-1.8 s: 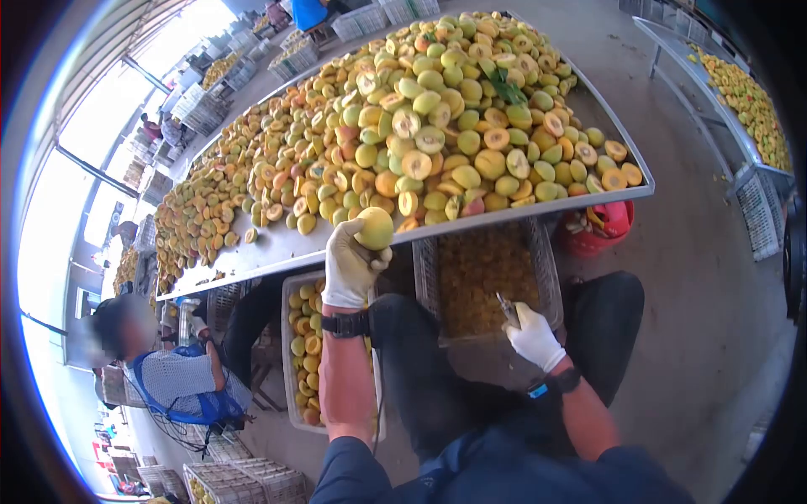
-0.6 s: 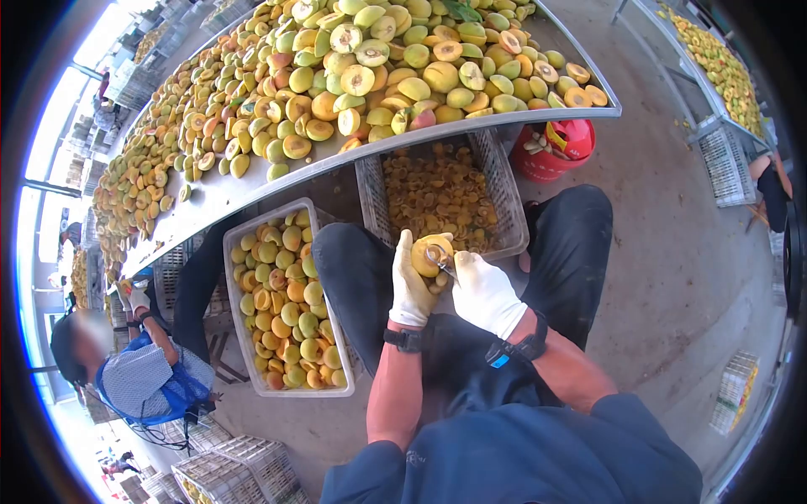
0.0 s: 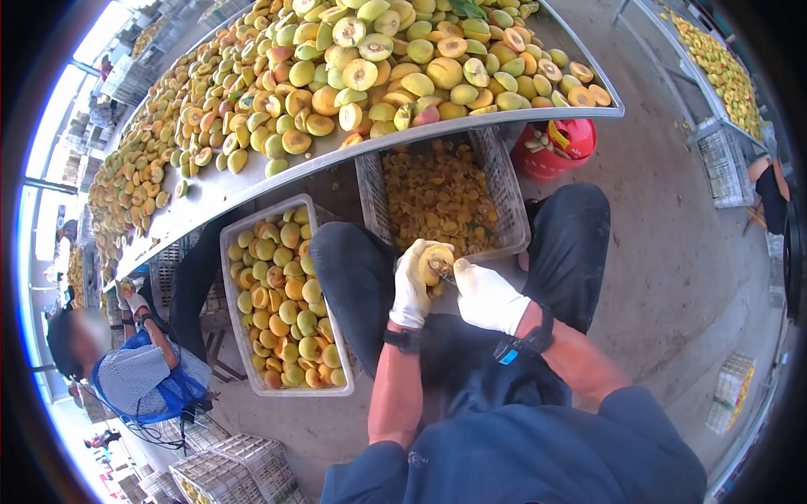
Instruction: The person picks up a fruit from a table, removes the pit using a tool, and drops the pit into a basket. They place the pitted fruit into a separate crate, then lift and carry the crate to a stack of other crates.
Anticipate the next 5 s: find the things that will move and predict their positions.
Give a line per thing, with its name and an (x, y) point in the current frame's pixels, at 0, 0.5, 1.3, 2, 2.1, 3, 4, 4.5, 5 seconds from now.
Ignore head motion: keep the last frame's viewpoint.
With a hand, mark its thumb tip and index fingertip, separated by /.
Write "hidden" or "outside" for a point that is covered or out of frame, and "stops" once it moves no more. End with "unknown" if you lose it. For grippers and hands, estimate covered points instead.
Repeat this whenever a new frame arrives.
yellow-green peach half: (436, 263) (433, 263) (440, 261) (449, 254) (448, 252) (385, 283) hidden hidden hidden
yellow-orange peach half: (296, 142) (296, 142) (296, 142) (296, 142) (296, 142) (296, 142) (296, 142) (296, 142) (270, 143)
left hand: (410, 239)/(440, 244) (421, 240)/(436, 239) (431, 242)/(448, 244) (436, 236)/(442, 224) (436, 232)/(442, 224) (353, 285)/(381, 244) (264, 321)/(253, 324) (240, 239)/(237, 235) (297, 138)/(284, 144)
right hand: (459, 278)/(460, 276) (452, 293)/(450, 277) (446, 303)/(450, 306) (452, 296)/(454, 292) (454, 292)/(456, 289) (475, 252)/(474, 227) (481, 258)/(483, 251) (478, 268)/(475, 256) (472, 272)/(473, 255)

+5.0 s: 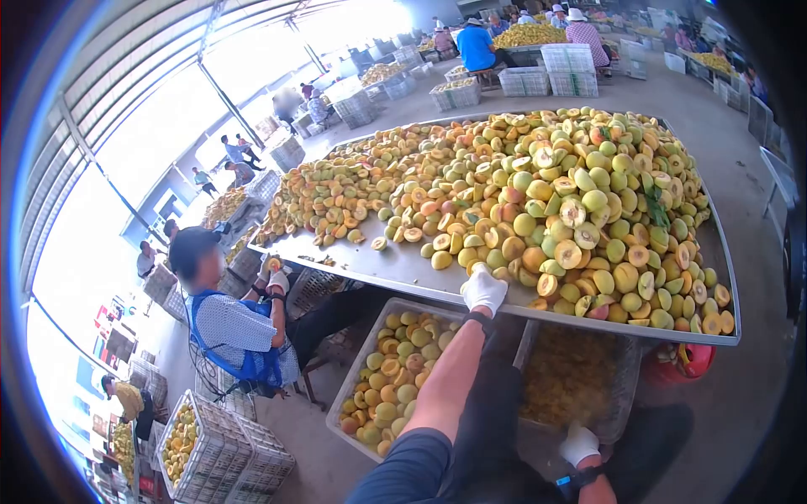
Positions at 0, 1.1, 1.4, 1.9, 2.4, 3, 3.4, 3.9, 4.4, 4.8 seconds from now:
yellow-orange peach half: (478, 267) (543, 414) (540, 423) (539, 426) (552, 423) (540, 427) (551, 424) (556, 406) (436, 407) hidden
metal pitting tool: hidden (559, 429) (551, 436) (546, 434) (549, 437) (537, 443) (551, 440) (568, 429) (580, 420) hidden
left hand: (501, 277)/(488, 275) (531, 392)/(558, 401) (536, 399)/(556, 408) (538, 407)/(554, 413) (552, 403)/(563, 407) (539, 404)/(548, 414) (560, 403)/(561, 414) (566, 402)/(566, 394) (436, 398)/(440, 391) (358, 392)/(351, 402)
right hand: (565, 443)/(573, 430) (552, 442)/(561, 431) (549, 445)/(559, 438) (545, 447)/(551, 438) (550, 449)/(554, 437) (537, 456)/(539, 445) (543, 460)/(544, 453) (578, 424)/(585, 413) (575, 438)/(584, 415) (577, 440)/(583, 421)

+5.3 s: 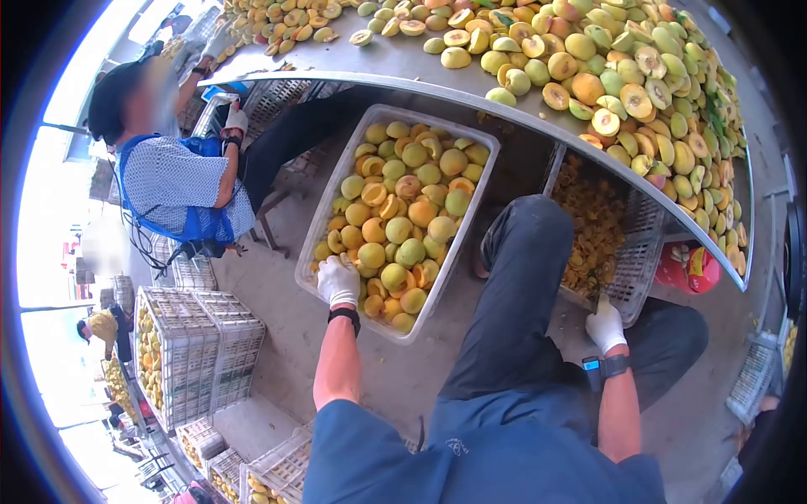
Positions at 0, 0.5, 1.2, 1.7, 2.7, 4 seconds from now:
metal pitting tool: hidden hidden hidden (608, 275) (686, 240) hidden
left hand: (344, 253)/(336, 261) (398, 196)/(389, 193) (447, 262)/(435, 267) (433, 284)/(430, 286) (503, 475)/(498, 475) (545, 502)/(550, 500)
right hand: (594, 314)/(600, 294) (593, 315)/(596, 302) (577, 313)/(586, 293) (592, 284)/(595, 278) (709, 247)/(710, 223) (671, 329)/(660, 320)

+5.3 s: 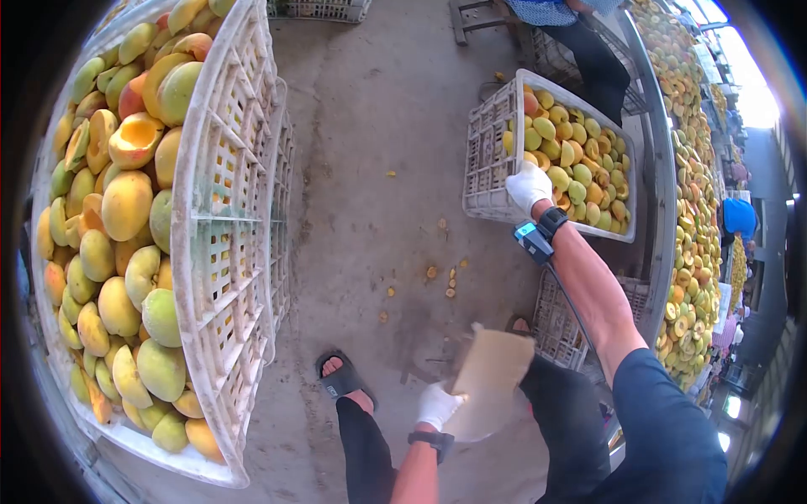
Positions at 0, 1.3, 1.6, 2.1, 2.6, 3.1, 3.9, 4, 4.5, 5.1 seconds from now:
white crate of pitted peach halves: (567, 157) (543, 222) (535, 223) (502, 242) (440, 287) (448, 286) (434, 303) (434, 305) (438, 309) (442, 309)
cardboard-topped stool: (485, 382) (557, 358) stops
left hand: (467, 395)/(456, 385) (508, 279)/(499, 268) (498, 273)/(491, 275) (432, 279)/(421, 280) (373, 379)/(372, 380) (372, 373)/(370, 372) (381, 402)/(377, 396) (379, 403)/(373, 395) (375, 401)/(371, 405) (382, 406)/(379, 405)
right hand: (513, 176)/(516, 175) (551, 329)/(550, 325) (541, 315)/(537, 303) (500, 342)/(497, 343) (552, 240)/(552, 229) (553, 238)/(551, 230) (537, 236)/(540, 233) stops

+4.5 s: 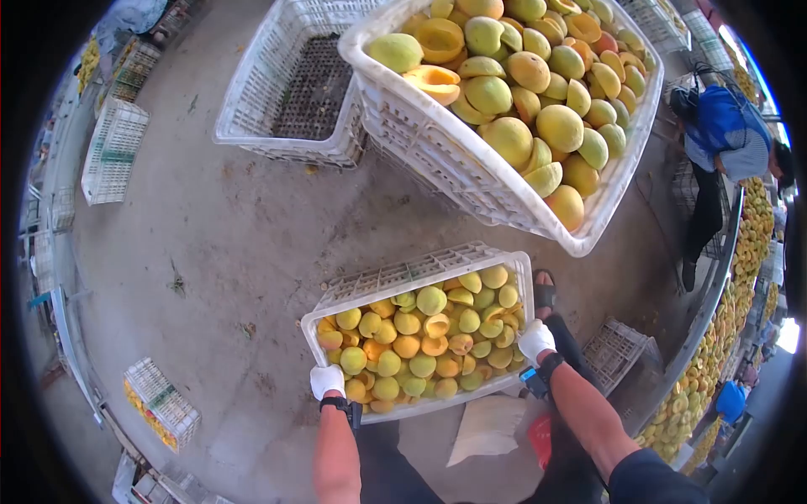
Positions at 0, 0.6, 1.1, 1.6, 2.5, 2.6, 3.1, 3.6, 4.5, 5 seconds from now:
white crate of pitted peach halves: (420, 336) (419, 335) (354, 319) (351, 306) (365, 293) (357, 282) (336, 263) (356, 269) (313, 337) (313, 337)
left hand: (333, 367)/(328, 369) (335, 374)/(333, 372) (303, 384)/(303, 376) (303, 378)/(306, 374) (292, 364)/(293, 356) (295, 364)/(295, 358) (279, 342)/(277, 341) (299, 369)/(297, 367) (286, 354)/(287, 356) (593, 326)/(590, 318)
right hand: (520, 333)/(528, 331) (528, 333)/(530, 331) (466, 280)/(476, 278) (450, 251)/(459, 244) (482, 315)/(478, 302) (473, 297)/(468, 281) (457, 270)/(451, 263) (578, 336)/(569, 332) (564, 455)/(565, 454) (637, 404)/(633, 399)

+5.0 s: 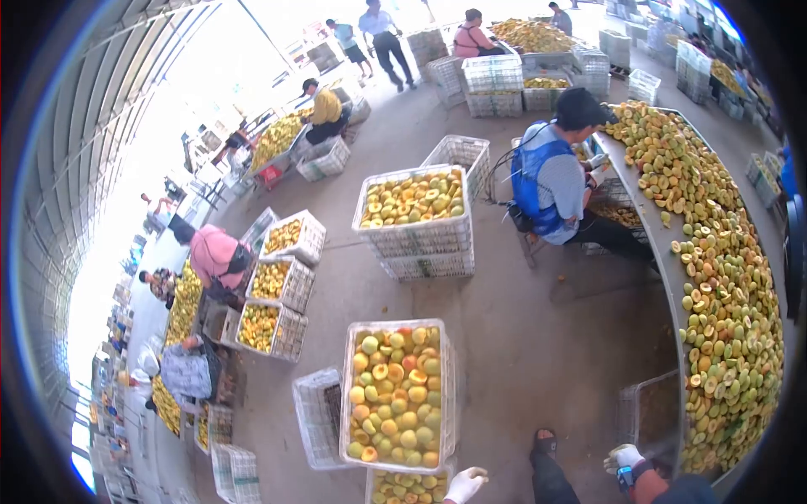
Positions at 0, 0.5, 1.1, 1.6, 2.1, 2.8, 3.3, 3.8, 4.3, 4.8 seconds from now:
left hand: (482, 479)/(483, 475) (454, 457)/(456, 457) (607, 392)/(608, 394) (638, 391)/(635, 394) (683, 409)/(681, 410) (639, 460)/(639, 457) unknown
right hand: (612, 457)/(608, 457) outside outside outside outside outside unknown

